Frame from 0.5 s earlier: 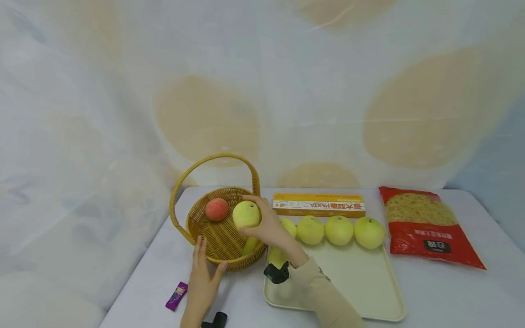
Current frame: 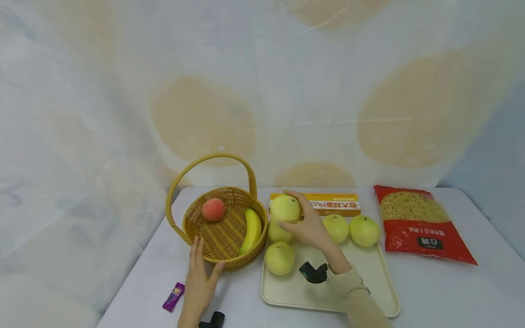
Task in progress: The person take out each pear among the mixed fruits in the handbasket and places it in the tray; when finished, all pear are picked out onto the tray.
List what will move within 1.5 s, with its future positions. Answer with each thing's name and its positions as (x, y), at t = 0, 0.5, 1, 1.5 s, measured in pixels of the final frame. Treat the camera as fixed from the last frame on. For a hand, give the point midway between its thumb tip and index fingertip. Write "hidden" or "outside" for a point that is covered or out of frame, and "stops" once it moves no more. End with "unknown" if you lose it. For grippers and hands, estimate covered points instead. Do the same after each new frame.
yellow-green pear: (285, 210) (317, 220) (312, 239) (307, 248)
right hand: (283, 207) (313, 218) (309, 238) (303, 246)

